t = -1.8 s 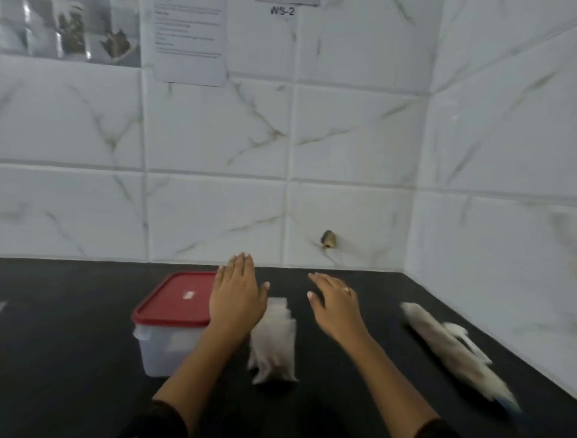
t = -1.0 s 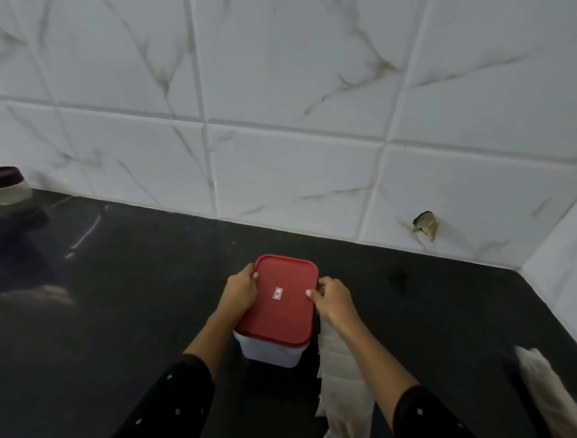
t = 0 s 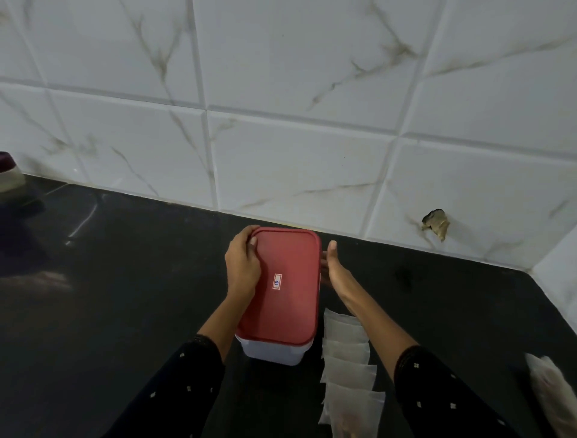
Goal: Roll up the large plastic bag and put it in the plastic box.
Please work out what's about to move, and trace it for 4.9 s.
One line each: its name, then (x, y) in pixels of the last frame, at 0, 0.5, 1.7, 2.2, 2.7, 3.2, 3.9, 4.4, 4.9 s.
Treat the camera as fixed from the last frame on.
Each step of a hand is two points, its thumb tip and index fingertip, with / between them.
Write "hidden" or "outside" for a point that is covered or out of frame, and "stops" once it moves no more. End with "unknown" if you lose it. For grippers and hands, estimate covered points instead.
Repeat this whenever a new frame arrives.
red plastic lid: (279, 285) (268, 292) (258, 424) (276, 381) stops
clear plastic box: (275, 348) (275, 354) (279, 302) stops
large rolled plastic bag: (556, 400) (556, 400) (556, 400) (556, 400) (556, 400) (545, 437) (490, 384) (334, 292) (277, 292)
left hand: (250, 238)/(257, 227) (221, 243)/(229, 232) outside/(257, 377) (304, 367)/(308, 321) (514, 393)/(507, 348) (551, 432)/(553, 410) (512, 354)/(508, 332) (341, 267)/(338, 251) (279, 273)/(278, 259)
right hand: (326, 235)/(317, 251) (302, 271)/(303, 278) (308, 436)/(274, 434) (337, 388)/(318, 376) (538, 385)/(523, 365) (561, 429)/outside (508, 351)/(505, 338) (345, 266)/(343, 256) (282, 275)/(279, 264)

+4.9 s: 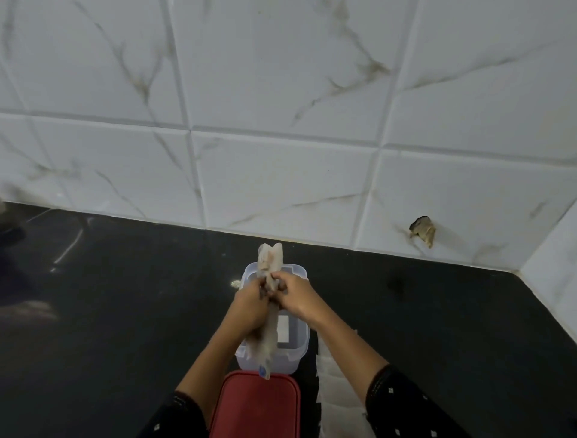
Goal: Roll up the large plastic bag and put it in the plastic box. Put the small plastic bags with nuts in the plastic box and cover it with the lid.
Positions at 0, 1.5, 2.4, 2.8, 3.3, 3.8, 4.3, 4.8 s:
large rolled plastic bag: (268, 310) (261, 305) (260, 325) stops
small bags of nuts: (343, 414) (343, 414) outside (347, 425) (351, 402) (287, 287) (284, 301) (283, 306)
left hand: (268, 290)/(268, 275) (270, 332)/(261, 320) (334, 406)/(323, 404) (325, 394)/(326, 397) (326, 362)/(325, 358) (265, 265)/(272, 265) (268, 279)/(269, 282) (284, 305)/(260, 279)
right hand: (272, 292)/(268, 281) (271, 294)/(263, 285) (371, 426)/(368, 427) (366, 411)/(368, 396) (374, 381)/(373, 388) (303, 274)/(304, 275) (292, 281)/(295, 275) (293, 282)/(296, 276)

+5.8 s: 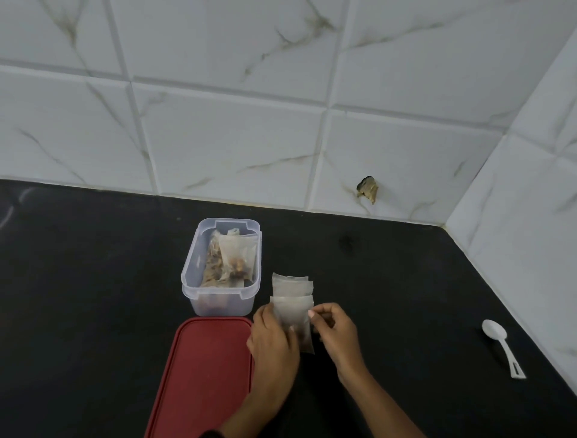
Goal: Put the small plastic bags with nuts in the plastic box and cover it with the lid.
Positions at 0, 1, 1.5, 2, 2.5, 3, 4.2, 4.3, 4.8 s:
small bags of nuts: (293, 322) (297, 304) (251, 222) (226, 247) (229, 256) (224, 262) stops
small bag of nuts: (290, 282) (290, 282) (290, 282) (290, 282) (290, 282) (301, 293) (237, 241) (232, 257) (239, 262)
left hand: (289, 322)/(272, 297) (291, 298)/(286, 278) (249, 229)/(238, 206) (234, 263)/(215, 235) (241, 276)/(218, 242) (295, 269)/(282, 244) (213, 235)/(218, 218) (212, 246)/(212, 228) (230, 264)/(215, 246)
right hand: (309, 313)/(310, 312) (313, 296)/(308, 297) (278, 222)/(274, 223) (248, 245)/(254, 244) (246, 254)/(251, 246) (310, 278)/(308, 275) (251, 234)/(250, 229) (246, 243)/(244, 236) (246, 257)/(248, 246)

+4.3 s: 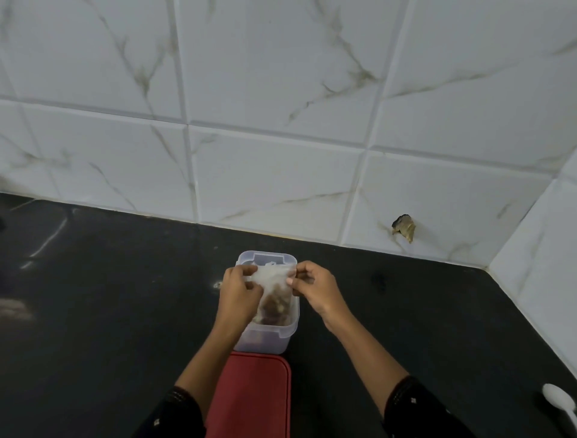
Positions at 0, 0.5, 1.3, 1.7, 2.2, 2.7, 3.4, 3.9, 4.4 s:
red plastic lid: (250, 402) (250, 402) (242, 430) (233, 399) (265, 276) (263, 287) (287, 314) (291, 316) (290, 320)
clear plastic box: (265, 307) (265, 307) (265, 307) (265, 307) (265, 307) (265, 307) (285, 368) (285, 374) (285, 381)
left hand: (255, 281)/(255, 264) (269, 300)/(255, 280) (215, 352)/(205, 354) (205, 330)/(212, 357) (227, 294)/(223, 281) (226, 298)/(225, 287) (254, 331)/(256, 315) (268, 265)/(273, 275) (267, 270)/(268, 267)
right hand: (286, 280)/(286, 274) (284, 294)/(286, 282) (293, 394)/(266, 367) (288, 377)/(270, 365) (293, 309)/(291, 292) (294, 305)/(294, 293) (318, 342)/(320, 339) (325, 277)/(316, 276) (324, 280)/(312, 276)

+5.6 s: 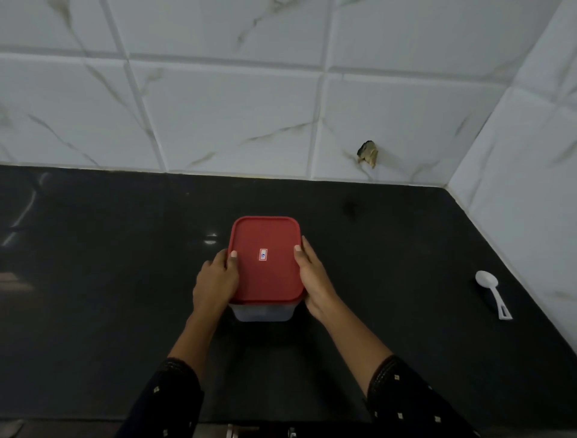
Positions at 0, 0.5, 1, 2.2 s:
clear plastic box: (264, 308) (254, 302) stops
white plastic spoon: (493, 292) (493, 292) (493, 292) (335, 272)
left hand: (234, 251)/(224, 249) (372, 233)/(365, 215) (476, 291)/(464, 276) (329, 277)/(334, 269)
right hand: (296, 244)/(300, 236) (396, 230)/(384, 224) (519, 287)/(508, 276) (345, 281)/(333, 265)

